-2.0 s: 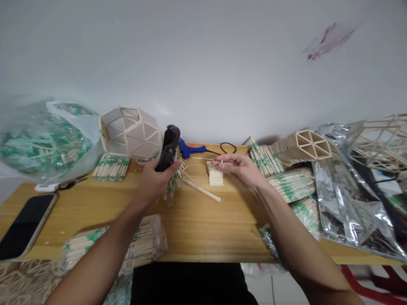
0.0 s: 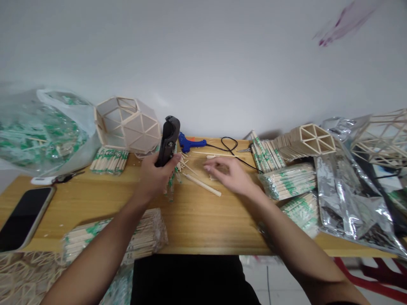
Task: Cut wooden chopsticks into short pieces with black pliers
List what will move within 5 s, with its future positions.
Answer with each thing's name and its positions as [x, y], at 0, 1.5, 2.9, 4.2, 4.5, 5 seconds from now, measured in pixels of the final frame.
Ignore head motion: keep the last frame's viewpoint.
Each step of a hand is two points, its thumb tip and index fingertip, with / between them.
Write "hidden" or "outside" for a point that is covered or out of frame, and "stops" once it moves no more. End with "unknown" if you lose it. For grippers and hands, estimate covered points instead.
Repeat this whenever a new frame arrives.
black pliers: [168, 141] [193, 162] [190, 155] [159, 138] [152, 137] [147, 136]
flat wooden guide stick: [203, 185] [203, 185] [203, 185] [203, 185] [195, 181] [202, 172]
shortened wooden chopstick: hidden [208, 161] [206, 162] [200, 168] [193, 165] [180, 159]
left hand: [180, 155]/[171, 169] [192, 169]/[184, 170] [189, 161]/[178, 176] [178, 153]/[174, 157] [170, 153]/[167, 157] [166, 151]/[162, 155]
right hand: [205, 168]/[202, 168] [206, 163]/[201, 164] [204, 164]/[202, 165] [203, 166]/[199, 172] [197, 184]/[192, 182] [202, 172]/[196, 173]

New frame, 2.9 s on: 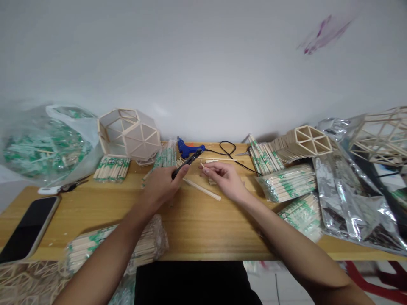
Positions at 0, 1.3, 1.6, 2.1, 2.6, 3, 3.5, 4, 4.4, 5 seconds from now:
black pliers: [188, 161] [157, 146] [151, 145] [146, 145] [176, 156] [175, 157] [173, 153] [181, 161] [188, 167] [190, 167]
flat wooden guide stick: [203, 190] [203, 190] [194, 186] [200, 177] [196, 176] [198, 173] [204, 168] stops
shortened wooden chopstick: [203, 167] [198, 173] [191, 170] [178, 165] [189, 171] [190, 167] [198, 161] stops
left hand: [187, 166]/[177, 182] [176, 160]/[172, 164] [169, 159]/[166, 164] [165, 158]/[161, 162] [180, 166]/[175, 175] [180, 166]/[180, 166] [180, 165]/[179, 158] unknown
right hand: [201, 169]/[200, 170] [201, 171]/[197, 178] [196, 189]/[192, 187] [199, 177]/[195, 178] [198, 179]/[192, 176] [199, 176]/[193, 174] [203, 169]/[200, 171] [204, 169]/[199, 170] [205, 168]/[200, 169] [207, 168]/[208, 180]

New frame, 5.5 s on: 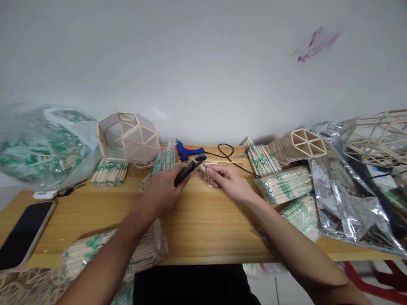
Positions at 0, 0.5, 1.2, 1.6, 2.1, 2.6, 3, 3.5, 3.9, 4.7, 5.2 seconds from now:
black pliers: [189, 169] [178, 159] [189, 168] [194, 169] [194, 170] [193, 171] [194, 176] [192, 172] [193, 181] [188, 169] [191, 174]
flat wooden guide stick: [205, 172] [198, 185] [203, 192] stops
shortened wooden chopstick: [196, 163] [189, 156] [200, 167] [202, 168] [202, 169] [200, 169] [200, 172] [201, 172] [206, 180] [210, 173] [198, 183]
left hand: [189, 176]/[186, 173] [175, 166]/[170, 177] [186, 170]/[178, 178] [190, 174]/[181, 182] [190, 175]/[181, 183] [190, 176]/[182, 184] [189, 179]/[185, 184] [188, 175]/[178, 184] [195, 184]/[180, 185] [187, 173]/[172, 182] [194, 186]/[193, 184]
right hand: [205, 170]/[206, 182] [197, 186]/[198, 187] [206, 167]/[203, 172] [202, 173]/[201, 179] [203, 173]/[207, 184] [203, 173]/[207, 187] [206, 178]/[209, 190] [202, 178]/[201, 184] [205, 175]/[202, 175] [208, 168]/[208, 169] [194, 185]/[194, 187]

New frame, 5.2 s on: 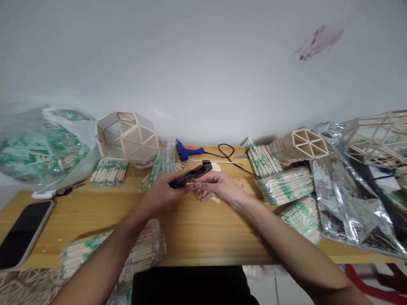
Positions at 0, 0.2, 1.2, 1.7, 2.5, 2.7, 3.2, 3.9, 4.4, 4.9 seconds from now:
black pliers: [191, 175] [193, 177] [184, 162] [180, 163] [176, 152] [173, 145] [170, 146] [175, 151] [192, 167] [196, 170]
shortened wooden chopstick: [197, 184] [197, 186] [213, 163] [213, 172] hidden hidden hidden hidden hidden hidden
long wooden chopstick: [218, 163] [218, 163] [218, 163] [218, 163] [218, 163] [218, 163] [213, 162] [198, 182] [199, 168] [210, 170]
left hand: [194, 187]/[192, 185] [194, 190]/[192, 191] [177, 171]/[172, 174] [172, 173]/[169, 170] [168, 160]/[167, 174] [165, 157]/[168, 168] [167, 156]/[170, 166] [170, 159]/[172, 172] [188, 174]/[185, 172] [190, 177]/[185, 174]
right hand: [193, 186]/[193, 187] [193, 192]/[197, 187] [217, 164]/[213, 164] [219, 171]/[211, 174] [219, 165]/[216, 167] [241, 154]/[239, 152] [226, 161]/[224, 161] [216, 161]/[211, 160] [207, 172]/[206, 167] [206, 172]/[208, 175]

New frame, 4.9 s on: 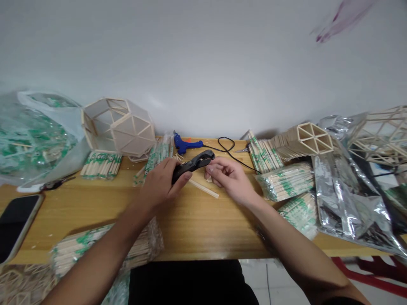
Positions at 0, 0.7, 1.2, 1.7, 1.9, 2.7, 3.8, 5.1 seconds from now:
black pliers: [194, 164] [193, 164] [193, 163] [186, 156] [187, 156] [143, 145] [86, 132] [129, 139]
flat wooden guide stick: [203, 188] [203, 188] [203, 188] [203, 188] [203, 188] [203, 188] [198, 178] [199, 179]
long wooden chopstick: [211, 167] [209, 168] [219, 186] [219, 185] [220, 186] [175, 164] [158, 159] [173, 164]
left hand: [188, 171]/[183, 169] [188, 170]/[180, 176] [189, 169]/[177, 181] [182, 163]/[173, 177] [182, 163]/[173, 176] [151, 148]/[168, 159] [128, 139]/[133, 153] [156, 146]/[153, 158]
right hand: [205, 167]/[207, 170] [204, 167]/[202, 169] [203, 165]/[203, 170] [205, 164]/[200, 165] [206, 162]/[199, 165] [211, 159]/[214, 162] [200, 183]/[188, 180] [192, 182]/[184, 169]

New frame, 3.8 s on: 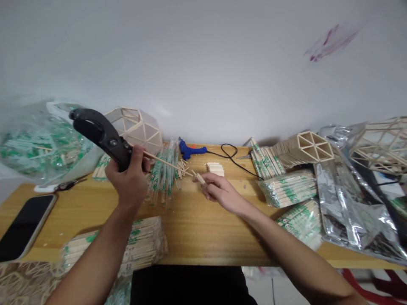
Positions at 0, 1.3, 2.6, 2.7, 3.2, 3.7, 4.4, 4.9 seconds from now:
black pliers: [107, 137] [141, 145] [183, 159] [185, 163] [195, 169] stops
flat wooden guide stick: [203, 182] [203, 183] [215, 167] [212, 168] [210, 170] stops
long wooden chopstick: [165, 163] [179, 168] [197, 138] [194, 139] [185, 145] stops
left hand: [141, 144]/[144, 157] [165, 151]/[161, 162] [184, 166]/[181, 162] [187, 169]/[185, 161] [194, 178]/[197, 160] [194, 179]/[197, 164] [195, 178]/[198, 164] [195, 178]/[198, 168]
right hand: [205, 187]/[193, 184] [197, 185]/[189, 174] [212, 167]/[206, 170] [211, 168]/[205, 172] [209, 171]/[207, 180] [209, 172]/[211, 184] [208, 172]/[209, 184] [208, 172]/[214, 187]

